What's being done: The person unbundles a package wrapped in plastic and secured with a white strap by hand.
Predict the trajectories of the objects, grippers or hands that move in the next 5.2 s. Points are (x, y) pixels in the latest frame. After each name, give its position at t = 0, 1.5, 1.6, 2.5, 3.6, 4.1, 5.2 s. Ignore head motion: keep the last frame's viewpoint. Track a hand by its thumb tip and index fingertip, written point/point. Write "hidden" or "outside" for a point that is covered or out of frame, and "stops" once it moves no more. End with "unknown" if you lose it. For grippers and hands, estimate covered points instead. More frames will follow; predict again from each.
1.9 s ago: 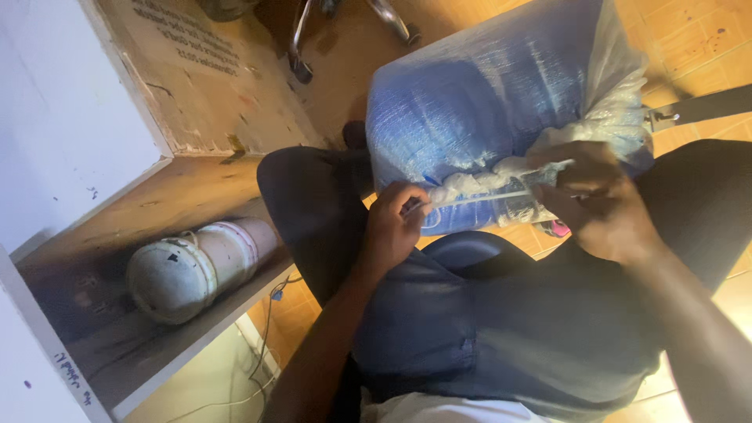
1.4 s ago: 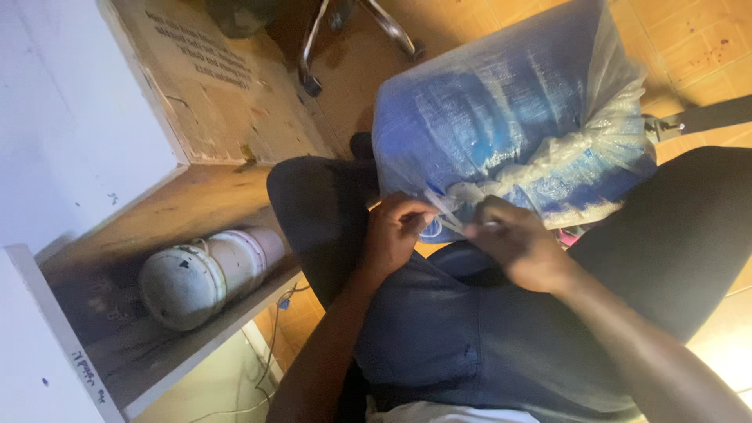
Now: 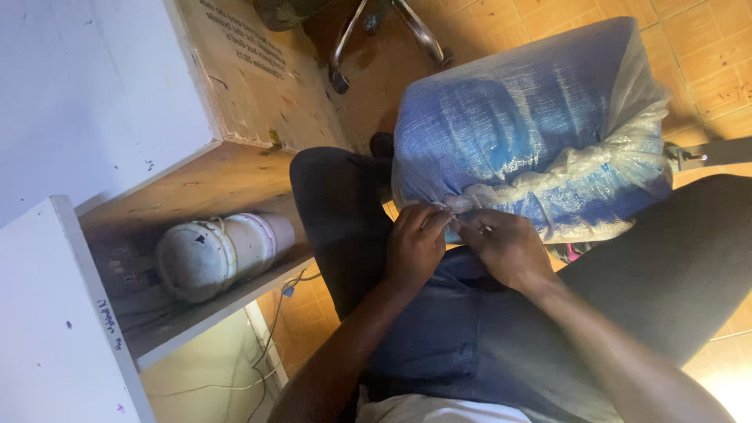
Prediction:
blue package wrapped in clear plastic: (529, 135) (527, 133) (525, 133) (516, 139) (519, 145) (508, 139) (508, 134)
white strap: (456, 220) (493, 257) (495, 260) (489, 273) (491, 203) (536, 132) (541, 116)
left hand: (445, 216)/(453, 214) (451, 221)/(455, 223) (450, 224)/(455, 223) (453, 219)/(438, 204) (406, 178)/(415, 179) (529, 196)/(518, 165) (540, 201)/(538, 161)
right hand: (461, 223)/(468, 235) (521, 291)/(536, 324) (526, 297)/(535, 325) (516, 262)/(521, 249) (591, 238)/(580, 229) (614, 133)/(600, 135) (595, 173)/(598, 165)

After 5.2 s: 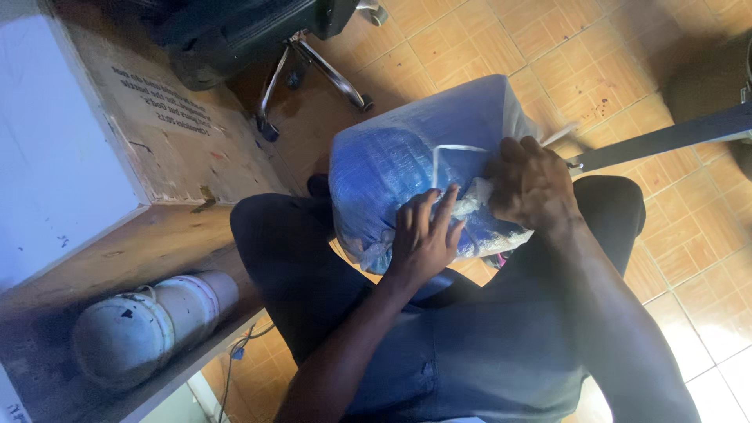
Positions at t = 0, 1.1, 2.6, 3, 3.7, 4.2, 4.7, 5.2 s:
blue package wrapped in clear plastic: (429, 167) (443, 161) (456, 178) (455, 172) stops
white strap: (452, 149) (437, 148) (453, 160) (454, 158) (461, 162) (431, 224) (458, 166) (484, 185)
left hand: (464, 221)/(456, 187) (504, 186)/(501, 180) (507, 207)/(497, 184) (511, 205)/(503, 179) (514, 204)/(499, 189) (491, 213)/(484, 197) (496, 214)/(492, 202) (482, 216)/(483, 194)
right hand: (502, 191)/(503, 185) (541, 153)/(542, 154) (513, 222)/(510, 207) (511, 214)/(506, 203) (515, 215)/(513, 203) (517, 215)/(512, 209) (512, 208)/(505, 211) (544, 221)/(538, 225)

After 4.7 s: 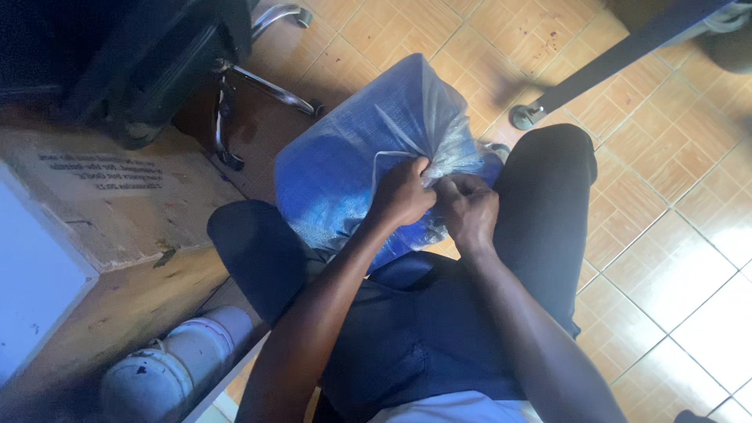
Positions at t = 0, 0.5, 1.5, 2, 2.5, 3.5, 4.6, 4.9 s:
blue package wrapped in clear plastic: (378, 159) (369, 161) (362, 162) (353, 170) (348, 179) (352, 172) (360, 170) (361, 165)
white strap: (383, 155) (399, 171) (410, 214) (405, 232) (389, 167) (403, 186) (408, 180) (425, 170)
left hand: (432, 192)/(428, 180) (403, 202)/(397, 180) (410, 200)/(401, 197) (429, 219)/(406, 189) (397, 185)/(386, 181) (400, 189)/(406, 180) (399, 189)/(403, 189) (404, 190)/(404, 191)
right hand: (444, 182)/(442, 186) (468, 189)/(463, 195) (414, 243)/(434, 225) (374, 292)/(387, 284) (425, 105)/(394, 125) (394, 190)/(390, 193) (434, 164)/(428, 166) (455, 139)/(461, 137)

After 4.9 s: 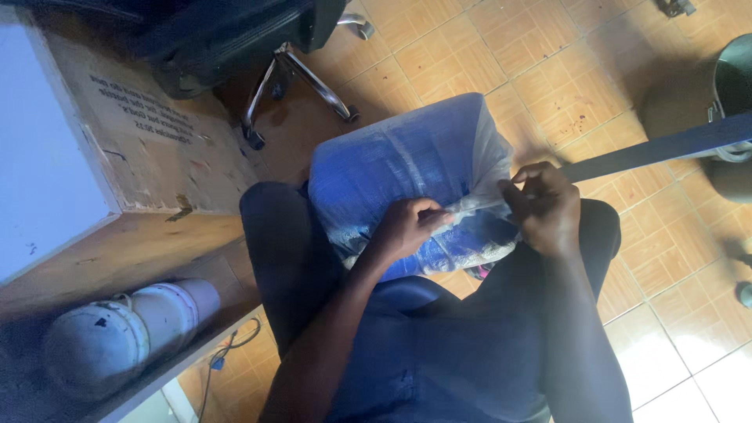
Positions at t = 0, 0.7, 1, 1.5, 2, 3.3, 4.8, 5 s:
white strap: (470, 204) (446, 216) (444, 223) (448, 214) (456, 199) (448, 200) (454, 208) (455, 209)
left hand: (446, 217)/(443, 217) (450, 239)/(440, 227) (453, 231)/(442, 222) (446, 225)/(439, 218) (443, 212)/(449, 201) (442, 216)/(443, 227) (442, 214)/(439, 214) (448, 216)/(444, 216)
right hand: (506, 184)/(514, 185) (495, 222)/(494, 214) (446, 261)/(458, 259) (454, 210)/(451, 203) (453, 193)/(456, 188) (444, 222)/(449, 211) (483, 209)/(486, 215) (473, 207)/(477, 201)

